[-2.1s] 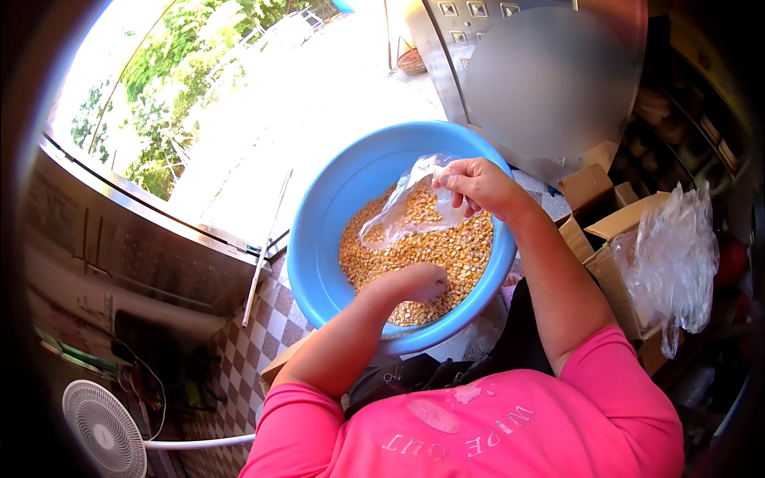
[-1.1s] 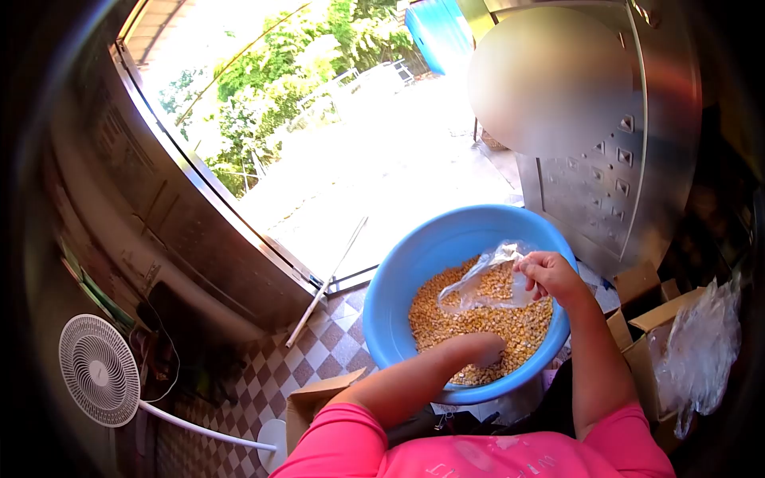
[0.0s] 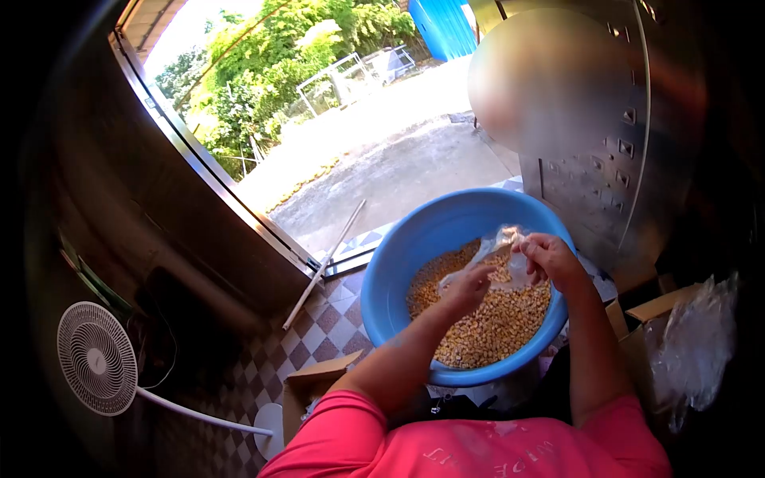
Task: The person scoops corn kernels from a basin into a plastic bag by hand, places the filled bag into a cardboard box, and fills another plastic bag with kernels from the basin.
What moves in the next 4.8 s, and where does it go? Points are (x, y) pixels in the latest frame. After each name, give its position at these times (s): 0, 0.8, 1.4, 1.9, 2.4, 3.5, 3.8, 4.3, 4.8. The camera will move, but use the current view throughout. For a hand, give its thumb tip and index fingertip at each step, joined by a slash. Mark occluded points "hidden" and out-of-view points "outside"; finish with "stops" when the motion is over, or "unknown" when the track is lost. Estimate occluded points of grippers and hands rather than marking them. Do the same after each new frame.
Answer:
clear plastic bag: (497, 263) (513, 254) (499, 259) (498, 251) (485, 256) (506, 256) (498, 259) (501, 274) (495, 264)
left hand: (487, 281)/(492, 267) (456, 297)/(452, 292) (460, 261)/(461, 268) (446, 239)/(459, 228) (416, 230)/(439, 222) (467, 263)/(465, 242) (443, 249)/(439, 236) (501, 316)/(511, 301) (473, 260)/(460, 237)
right hand: (525, 242)/(518, 252) (541, 225)/(538, 233) (531, 233)/(530, 246) (547, 221)/(535, 232) (534, 229)/(525, 236) (549, 233)/(546, 239) (545, 237)/(541, 241) (543, 239)/(544, 244) (542, 248)/(539, 247)

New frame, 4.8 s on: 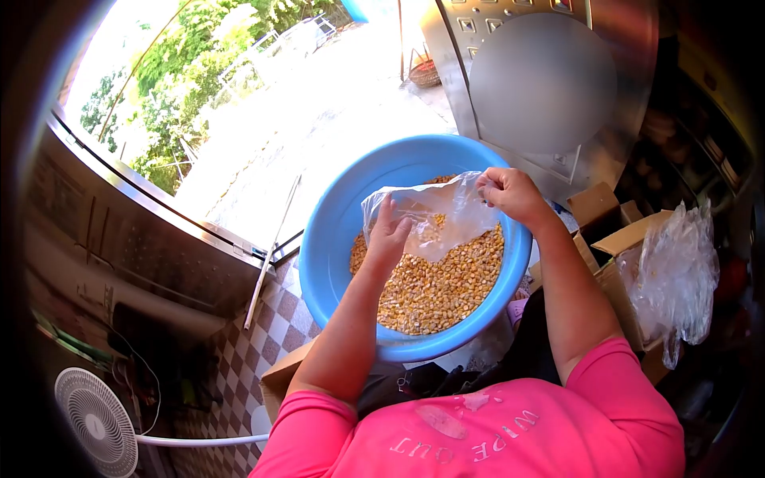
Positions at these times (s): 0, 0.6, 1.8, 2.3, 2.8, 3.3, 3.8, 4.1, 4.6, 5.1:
left hand: (408, 216)/(391, 194) (404, 259)/(394, 254) (411, 212)/(422, 208) (423, 227)/(438, 228) (444, 306)/(437, 309) (430, 242)/(434, 246) (414, 213)/(423, 205) (441, 276)/(436, 280) (425, 294)/(423, 298) (417, 217)/(428, 215)

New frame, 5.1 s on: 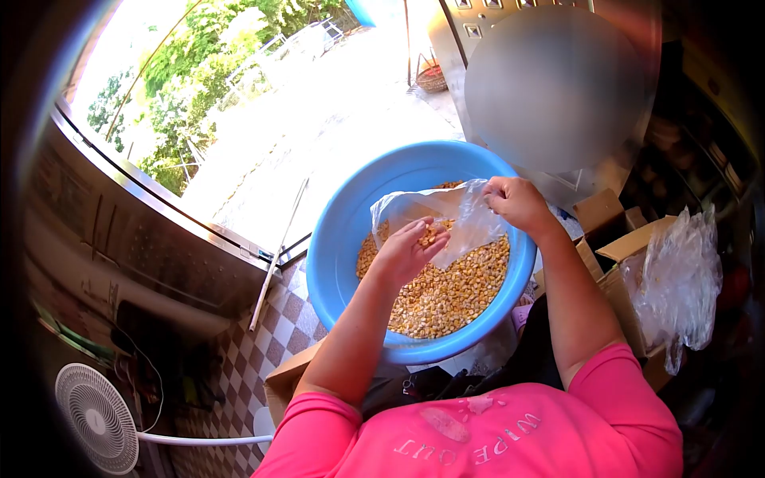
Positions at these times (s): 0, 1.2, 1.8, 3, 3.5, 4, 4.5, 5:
left hand: (423, 223)/(434, 221) (449, 294)/(443, 297) (419, 219)/(432, 216) (452, 289)/(450, 292) (421, 221)/(432, 213) (440, 238)/(447, 238) (457, 301)/(448, 298) (459, 307)/(452, 307)

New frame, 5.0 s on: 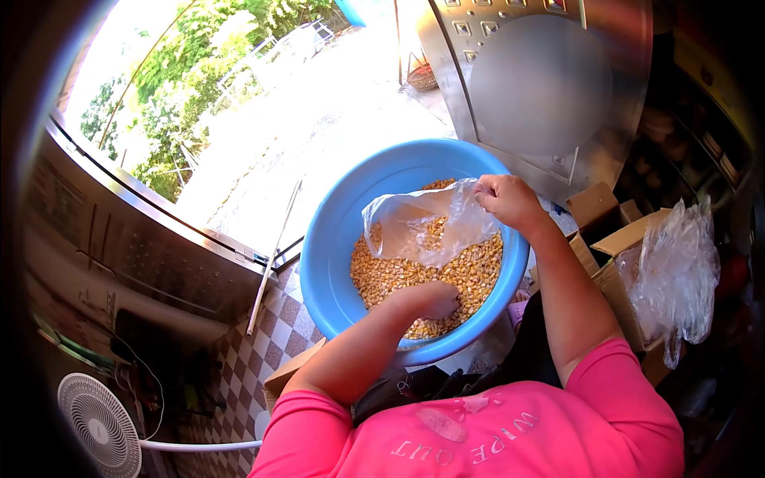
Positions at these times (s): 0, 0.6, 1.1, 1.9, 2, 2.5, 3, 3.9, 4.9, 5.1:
left hand: (453, 306)/(446, 306) (409, 224)/(421, 223) (413, 222)/(428, 216) (449, 296)/(444, 296) (448, 287)/(445, 292) (423, 229)/(430, 224) (424, 223)/(433, 216) (452, 306)/(442, 312) (400, 213)/(415, 214) (409, 216)/(423, 212)

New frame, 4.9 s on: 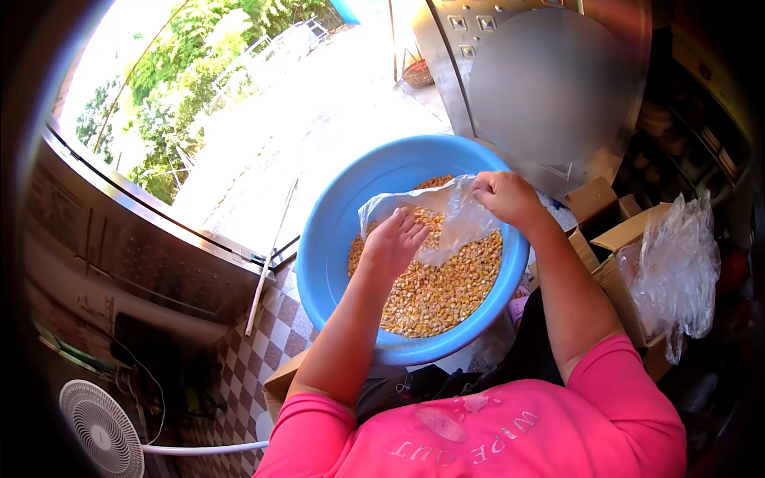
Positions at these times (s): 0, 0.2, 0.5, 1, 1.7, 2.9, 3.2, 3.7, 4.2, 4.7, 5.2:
left hand: (397, 210)/(412, 211) (407, 213)/(421, 209) (453, 266)/(451, 273) (458, 301)/(447, 308) (434, 243)/(439, 256) (404, 210)/(423, 208) (393, 204)/(416, 205) (432, 236)/(446, 249) (451, 299)/(440, 302) (444, 284)/(439, 288) (443, 255)/(444, 265)

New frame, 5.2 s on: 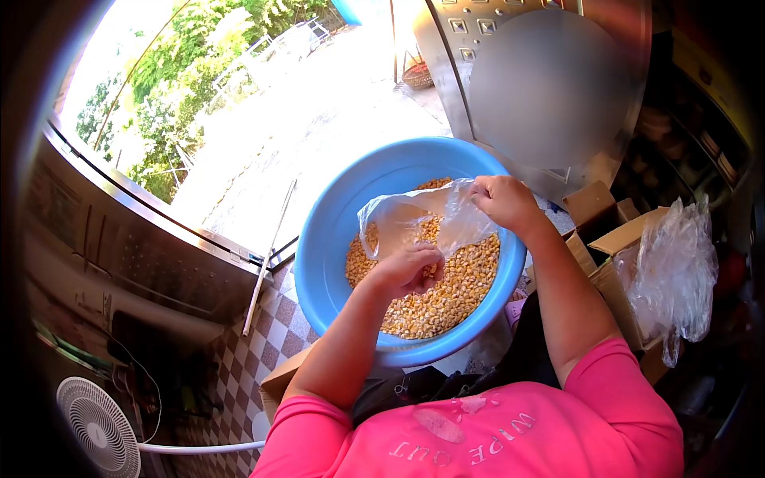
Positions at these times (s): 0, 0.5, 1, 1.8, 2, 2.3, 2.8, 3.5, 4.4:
left hand: (440, 258)/(441, 267) (403, 221)/(412, 221) (393, 211)/(409, 206) (447, 305)/(437, 302) (446, 302)/(441, 302) (454, 294)/(451, 300) (421, 239)/(428, 240) (414, 224)/(424, 216) (415, 267)/(408, 265)

